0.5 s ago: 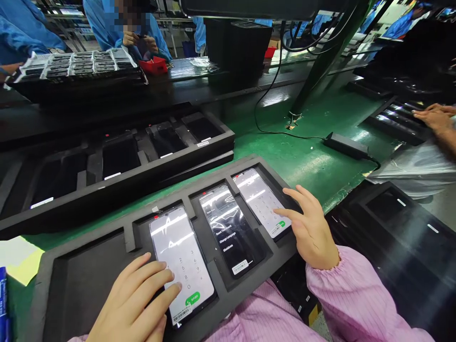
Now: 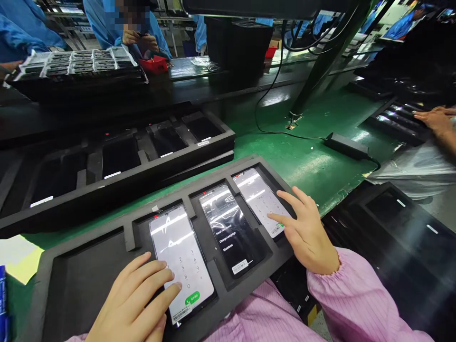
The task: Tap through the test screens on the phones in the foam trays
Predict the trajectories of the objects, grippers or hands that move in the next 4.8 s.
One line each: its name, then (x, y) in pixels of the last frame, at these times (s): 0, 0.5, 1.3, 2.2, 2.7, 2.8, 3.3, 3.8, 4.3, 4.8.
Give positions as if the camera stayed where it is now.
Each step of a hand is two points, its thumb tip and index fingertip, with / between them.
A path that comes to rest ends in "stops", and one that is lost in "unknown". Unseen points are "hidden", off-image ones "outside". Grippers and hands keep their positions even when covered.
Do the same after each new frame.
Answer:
left hand: (155, 307)/(181, 292) (155, 309)/(181, 293) (150, 323)/(181, 303) (149, 321)/(181, 307) (150, 317)/(180, 303) (149, 317)/(180, 303) (148, 319)/(176, 304) (149, 321)/(175, 307) (147, 326)/(177, 314) outside/(169, 318)
right hand: (282, 225)/(265, 218) (289, 228)/(272, 225) (295, 226)/(279, 224) (280, 227)/(281, 229) (284, 221)/(285, 223) (284, 214)/(285, 215) (263, 195)/(264, 195) (260, 199)/(261, 200) (240, 222)/(238, 222) (243, 286)/(228, 279)

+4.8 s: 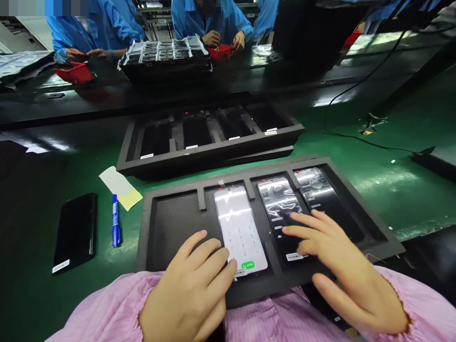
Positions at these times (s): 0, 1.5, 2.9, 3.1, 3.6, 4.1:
left hand: (225, 281)/(239, 266) (219, 284)/(233, 273) (219, 285)/(235, 273) (219, 286)/(235, 275) (220, 281)/(232, 273) (217, 288)/(227, 286)
right hand: (312, 268)/(298, 256) (274, 271)/(259, 264) (276, 274)/(260, 266) (270, 265)/(259, 263) (297, 270)/(275, 266) (266, 254)/(261, 249)

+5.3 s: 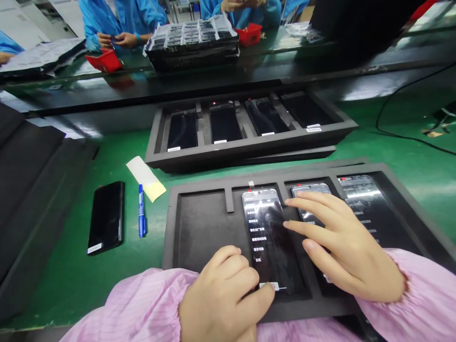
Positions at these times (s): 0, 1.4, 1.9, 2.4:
left hand: (257, 300)/(272, 293) (236, 275)/(248, 253) (235, 288)/(253, 258) (239, 282)/(253, 248)
right hand: (306, 239)/(286, 228) (295, 244)/(290, 235) (301, 249)/(308, 252) (300, 259)/(298, 262)

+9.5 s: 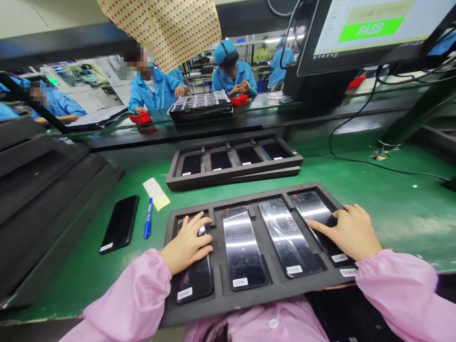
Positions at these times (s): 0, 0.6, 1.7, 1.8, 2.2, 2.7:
left hand: (208, 244)/(208, 246) (223, 253)/(231, 238) (256, 242)/(257, 236) (255, 242)/(258, 235) (205, 268)/(214, 254) (205, 280)/(214, 268)
right hand: (309, 222)/(332, 224) (285, 229)/(300, 220) (268, 229)/(291, 222) (267, 229)/(292, 222) (266, 230)/(295, 220) (315, 226)/(335, 216)

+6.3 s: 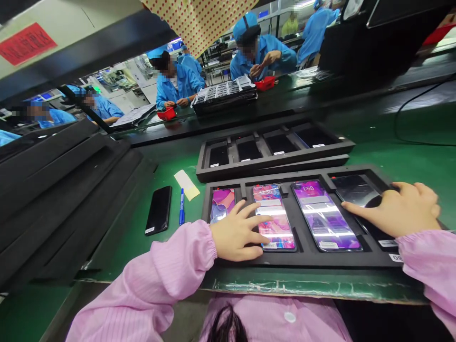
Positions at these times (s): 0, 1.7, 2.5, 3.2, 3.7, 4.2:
left hand: (256, 238)/(263, 232) (231, 239)/(240, 238) (296, 253)/(309, 253) (203, 245)/(206, 241) (195, 251)/(195, 252) (208, 250)/(203, 227)
right hand: (344, 201)/(375, 199) (346, 196)/(379, 198) (342, 201)/(377, 196) (348, 202)/(379, 199) (335, 232)/(335, 211) (304, 258)/(301, 256)

